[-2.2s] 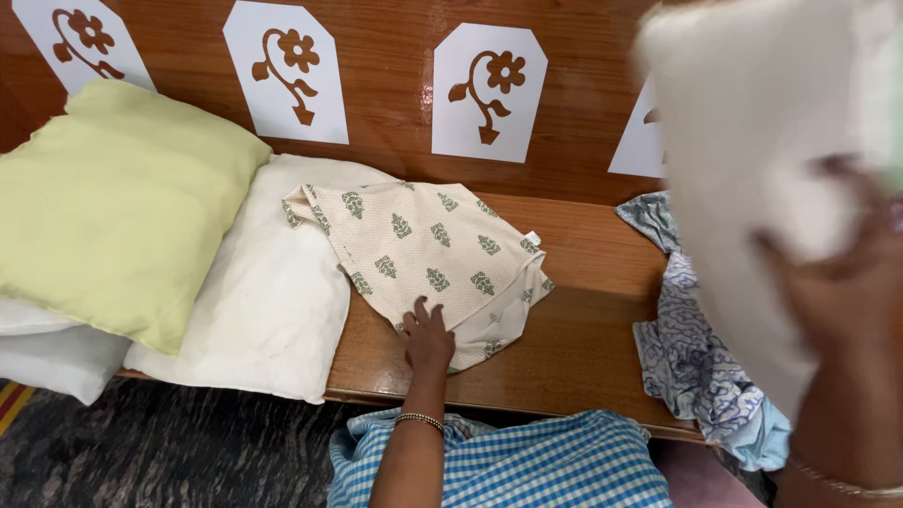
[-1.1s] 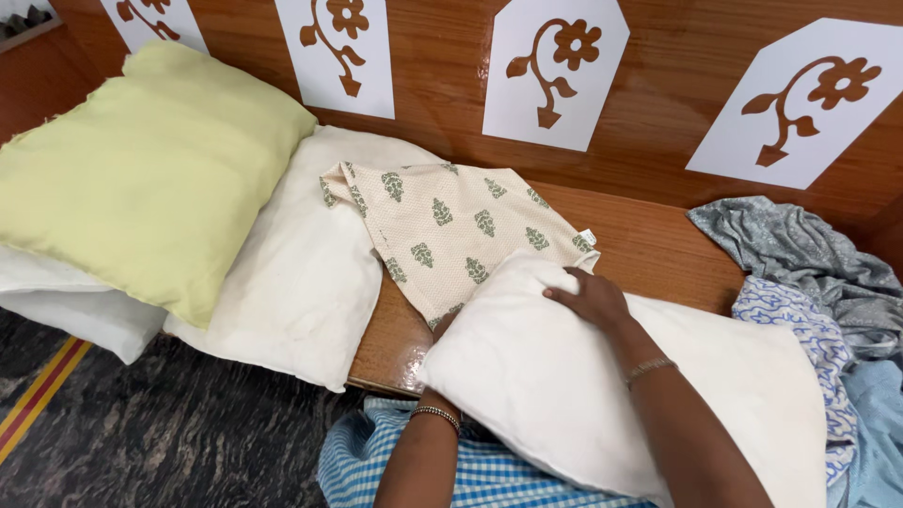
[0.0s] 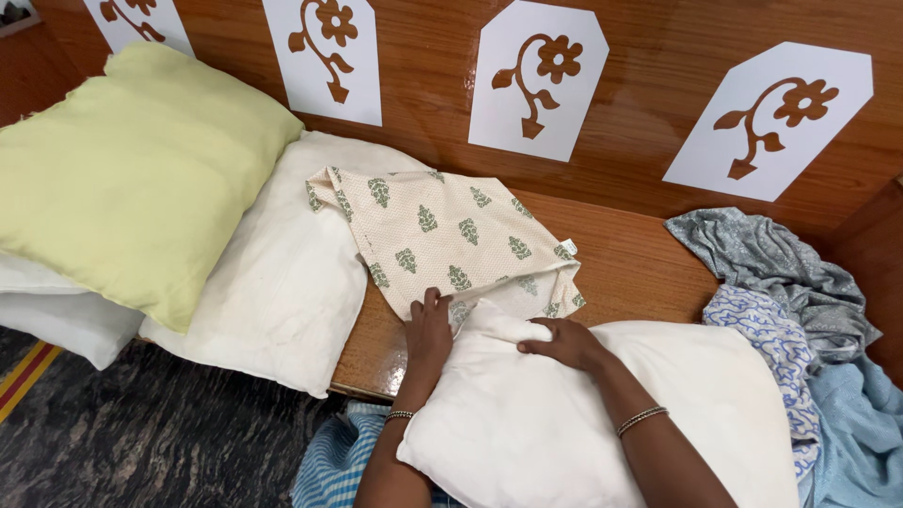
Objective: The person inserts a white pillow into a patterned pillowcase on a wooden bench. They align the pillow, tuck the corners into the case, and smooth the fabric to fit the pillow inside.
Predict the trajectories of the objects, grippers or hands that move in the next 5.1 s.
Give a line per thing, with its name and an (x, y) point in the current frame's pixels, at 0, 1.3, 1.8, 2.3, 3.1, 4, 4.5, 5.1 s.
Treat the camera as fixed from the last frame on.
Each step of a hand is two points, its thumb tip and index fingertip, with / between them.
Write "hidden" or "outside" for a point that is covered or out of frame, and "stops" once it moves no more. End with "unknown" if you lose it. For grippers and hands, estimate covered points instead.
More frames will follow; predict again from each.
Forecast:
white pillow: (586, 416) (629, 355) (643, 345) (612, 350) (633, 367) (700, 395) (676, 397) (644, 379)
cream pillowcase with green motifs: (451, 243) (429, 230) (437, 232) (444, 239) (444, 254) (465, 291) (572, 283) (519, 266)
left hand: (443, 320)/(449, 302) (452, 329)/(455, 285) (478, 340)/(498, 295) (506, 345)/(524, 311) (516, 330)/(503, 306) (628, 274)/(614, 272) (648, 375)/(657, 355) (492, 363)/(474, 335)
right hand: (521, 350)/(532, 324) (501, 361)/(469, 331) (481, 308)/(480, 294) (559, 250)/(561, 238) (595, 273)/(612, 272) (604, 331)/(613, 294) (630, 324)/(628, 313) (550, 322)/(574, 288)

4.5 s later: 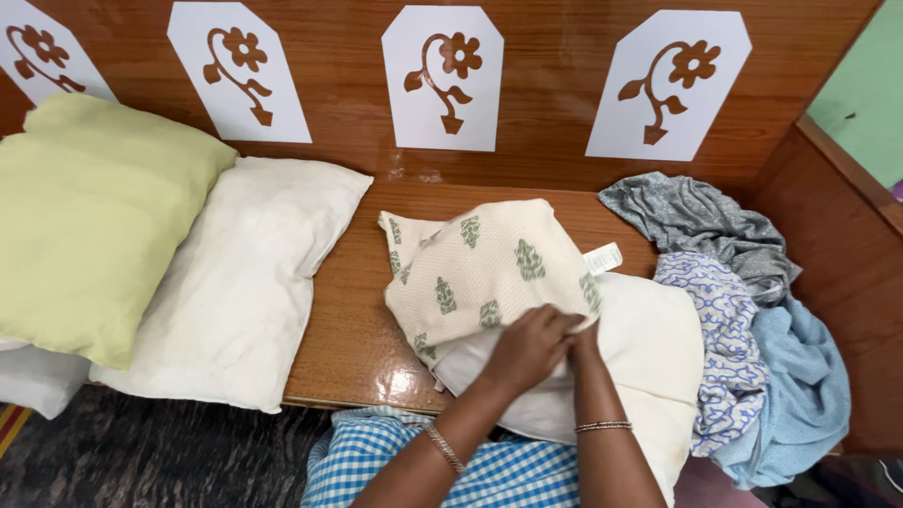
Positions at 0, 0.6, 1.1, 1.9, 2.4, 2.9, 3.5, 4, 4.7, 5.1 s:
white pillow: (621, 360) (582, 348) (568, 324) (534, 380) (544, 394) (541, 393) (565, 394) (571, 384) (564, 390) (615, 392)
cream pillowcase with green motifs: (487, 268) (458, 261) (452, 248) (448, 247) (471, 253) (496, 260) (523, 268) (529, 273) (528, 265) (496, 285)
left hand: (567, 342)/(573, 322) (445, 358)/(426, 334) (431, 327)/(425, 324) (426, 290)/(436, 289) (462, 305)/(474, 313) (458, 305)/(459, 312) (499, 333)/(487, 302) (500, 335)/(490, 304) (514, 330)/(522, 296) (583, 314)/(583, 268)
right hand: (568, 298)/(567, 288) (489, 309)/(509, 273) (473, 326)/(480, 296) (444, 295)/(460, 265) (490, 277)/(495, 267) (484, 264)/(492, 256) (566, 280)/(578, 273) (598, 291)/(609, 284) (597, 278)/(601, 269) (536, 299)/(566, 281)

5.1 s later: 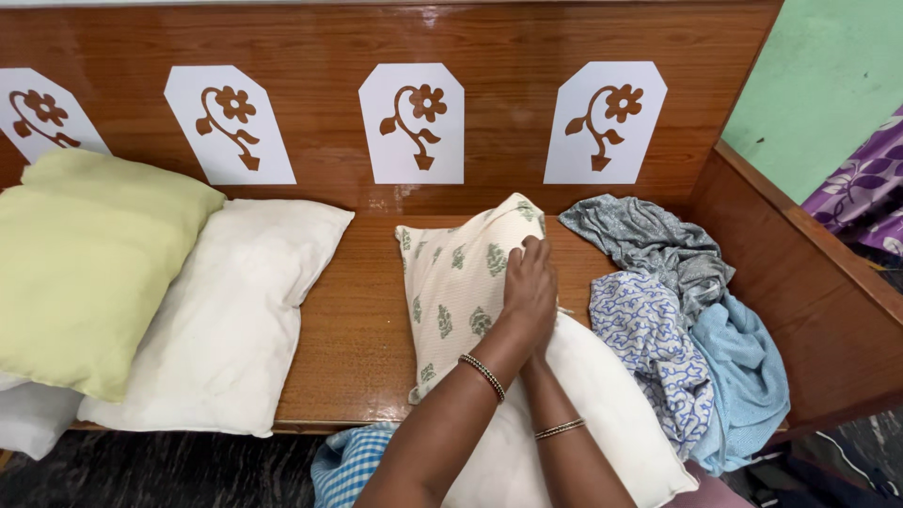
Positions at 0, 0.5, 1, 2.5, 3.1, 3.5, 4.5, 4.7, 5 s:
white pillow: (578, 381) (579, 376) (524, 381) (530, 358) (510, 400) (519, 396) (540, 387) (528, 394) (515, 383)
cream pillowcase with green motifs: (466, 289) (472, 279) (487, 271) (493, 272) (503, 274) (472, 271) (480, 285) (474, 290) (445, 288)
left hand: (543, 308)/(540, 267) (560, 315)/(556, 320) (497, 362)/(496, 335) (418, 323)/(421, 327) (469, 348)/(468, 358) (471, 338)/(463, 311) (496, 334)/(488, 336) (495, 325)/(483, 332) (512, 304)/(497, 281)
right hand: (503, 301)/(530, 284) (503, 331)/(513, 309) (534, 293)/(539, 283) (442, 313)/(449, 302) (487, 297)/(492, 289) unknown

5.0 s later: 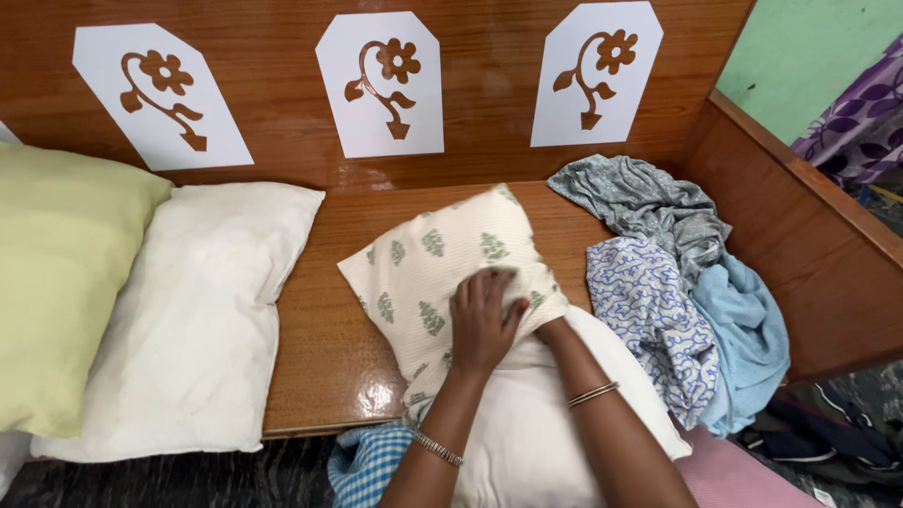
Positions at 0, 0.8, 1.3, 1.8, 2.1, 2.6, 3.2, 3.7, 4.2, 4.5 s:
white pillow: (522, 374) (578, 365) (479, 412) hidden hidden hidden hidden hidden (560, 323) (565, 333)
cream pillowcase with green motifs: (444, 282) (437, 307) (477, 295) (490, 276) (487, 268) (486, 264) (472, 264) (488, 258) (519, 249) (511, 263)
left hand: (525, 300)/(506, 276) (550, 323)/(544, 328) (560, 363)/(563, 351) (434, 324)/(425, 319) (434, 318)/(425, 323) (417, 313)/(413, 315) (417, 306)/(415, 291) (423, 304)/(428, 294) (486, 355)/(459, 315) (491, 356)/(457, 319)
right hand: (515, 288)/(517, 270) (494, 347)/(498, 319) (521, 309)/(529, 288) unknown

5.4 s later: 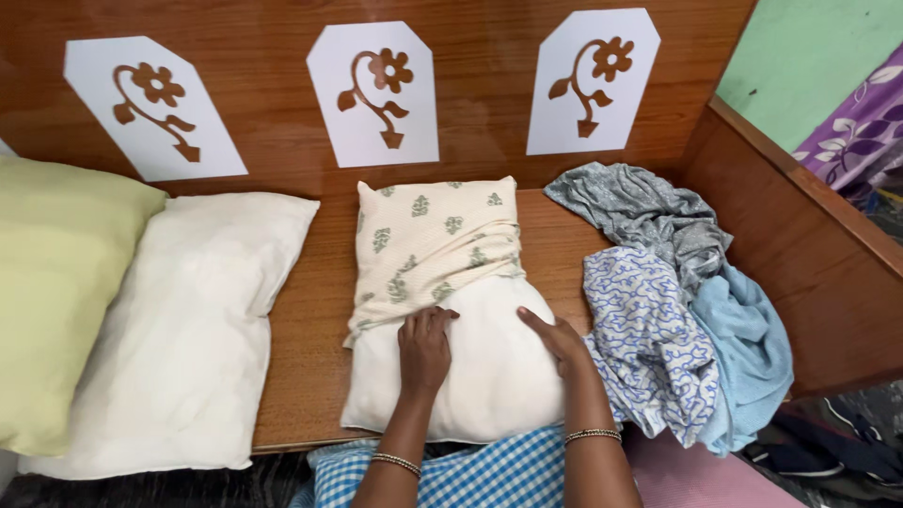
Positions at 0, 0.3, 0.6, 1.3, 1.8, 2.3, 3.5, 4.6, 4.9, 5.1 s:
white pillow: (473, 332) (427, 332) (439, 320) (438, 321) (434, 320) (439, 322) (536, 325) (523, 307) (518, 308) (508, 309)
cream pillowcase with green motifs: (435, 247) (443, 235) (436, 233) (432, 236) (425, 237) (448, 232) (482, 239) (470, 232) stops
left hand: (440, 330)/(449, 313) (489, 288)/(503, 279) (503, 252)/(508, 248) (514, 269)/(508, 263) (507, 267)/(499, 257) (539, 267)/(540, 269) (446, 305)/(446, 300) (471, 304)/(465, 300) (452, 296)/(456, 290) (439, 295)/(443, 287)
right hand: (518, 315)/(537, 319) (510, 313)/(515, 305) (511, 312)/(514, 300) (502, 314)/(503, 300) (497, 316)/(511, 294) (511, 299)/(518, 282) (476, 392)/(478, 305) (531, 312)/(531, 275) (510, 330)/(500, 287) (490, 340)/(479, 298)

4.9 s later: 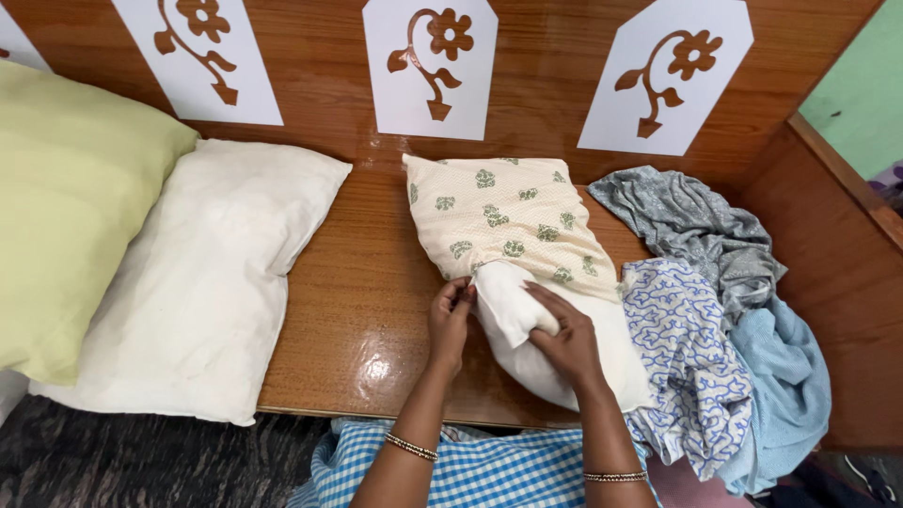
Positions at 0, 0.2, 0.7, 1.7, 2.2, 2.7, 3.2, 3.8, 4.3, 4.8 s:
white pillow: (543, 310) (533, 310) (560, 326) (550, 350) (539, 323) (551, 340) (476, 366) (498, 348) (505, 349) (506, 336)
cream pillowcase with green motifs: (505, 226) (503, 223) (488, 231) (488, 247) (483, 245) (484, 253) (494, 262) (477, 259) (478, 255) (498, 251)
left hand: (473, 287)/(477, 281) (459, 284)/(464, 276) (501, 328)/(507, 329) (483, 353)/(462, 294) (512, 325)/(527, 290) (593, 258)/(588, 256) (616, 338)/(614, 329) (562, 360)/(570, 312) (552, 348)/(560, 307) (581, 308)/(584, 266)
right hand: (531, 332)/(526, 286) (509, 340)/(503, 294) (526, 318)/(526, 290) (602, 324)/(613, 326) (572, 332)/(581, 301) (570, 330)/(577, 292) (586, 308)/(575, 305) (599, 305)/(591, 289) (581, 300)/(580, 288) (640, 297)/(628, 306)

